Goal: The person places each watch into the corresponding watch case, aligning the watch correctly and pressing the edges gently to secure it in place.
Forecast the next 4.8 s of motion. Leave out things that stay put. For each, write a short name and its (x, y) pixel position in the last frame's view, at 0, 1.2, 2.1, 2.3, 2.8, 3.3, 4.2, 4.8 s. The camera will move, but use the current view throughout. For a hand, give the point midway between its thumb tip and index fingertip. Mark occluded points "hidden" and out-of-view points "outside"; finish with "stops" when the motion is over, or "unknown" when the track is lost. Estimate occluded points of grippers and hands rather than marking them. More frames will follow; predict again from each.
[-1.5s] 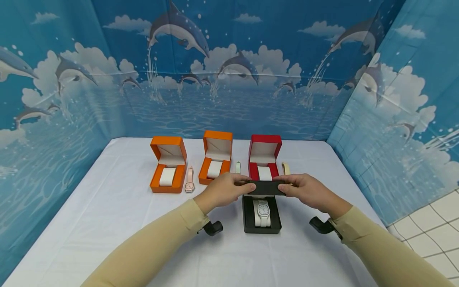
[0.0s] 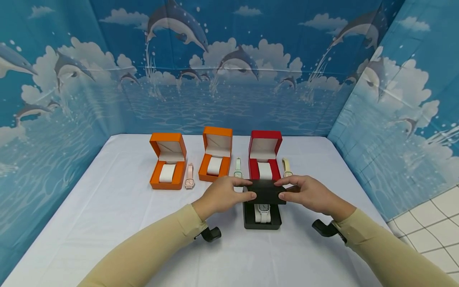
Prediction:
left hand: (261, 189) (261, 196) (261, 203) (261, 204) (261, 208) (260, 211) stops
right hand: (283, 190) (283, 197) (284, 204) stops

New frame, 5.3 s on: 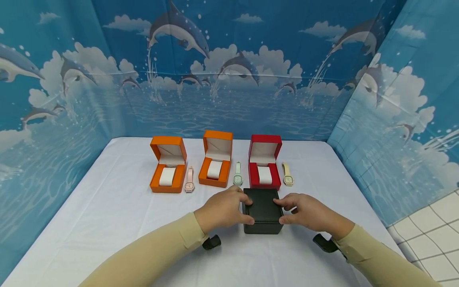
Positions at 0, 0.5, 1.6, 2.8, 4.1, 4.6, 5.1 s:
left hand: (259, 216) (259, 188) (270, 176) stops
right hand: (283, 211) (298, 190) (296, 182) stops

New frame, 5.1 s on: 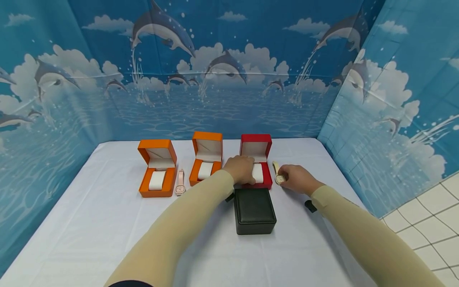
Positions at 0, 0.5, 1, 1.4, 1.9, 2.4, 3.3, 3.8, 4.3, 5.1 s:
cream yellow watch: (279, 177) (283, 176) (285, 170) (279, 166) (263, 160) (250, 162) (244, 161) stops
white watch cushion: (257, 173) (256, 171) (256, 164) (253, 159) (248, 161) (240, 162) stops
left hand: (261, 174) (261, 174) (261, 165) (259, 158) (254, 160) (246, 161) (239, 160) stops
right hand: (286, 181) (288, 180) (291, 173) (285, 169) (271, 163) (259, 165) (251, 158) stops

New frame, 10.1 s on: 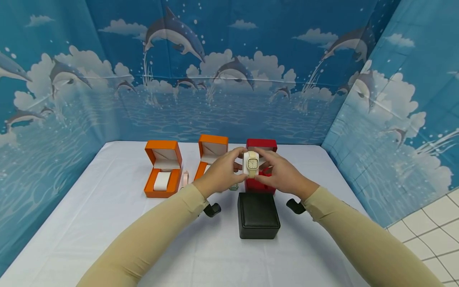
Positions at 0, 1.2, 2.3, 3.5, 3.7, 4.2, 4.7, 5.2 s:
cream yellow watch: (253, 164) (258, 163) (259, 165) (261, 171) (261, 171) (263, 171) stops
white watch cushion: (250, 163) (256, 163) (257, 167) (258, 173) (259, 173) (260, 173) (261, 174) (261, 177)
left hand: (255, 163) (260, 162) (262, 166) (263, 172) (264, 172) (265, 172) (265, 173) (265, 177)
right hand: (260, 163) (268, 163) (269, 166) (270, 172) (270, 172) (271, 172) (271, 173) (270, 176)

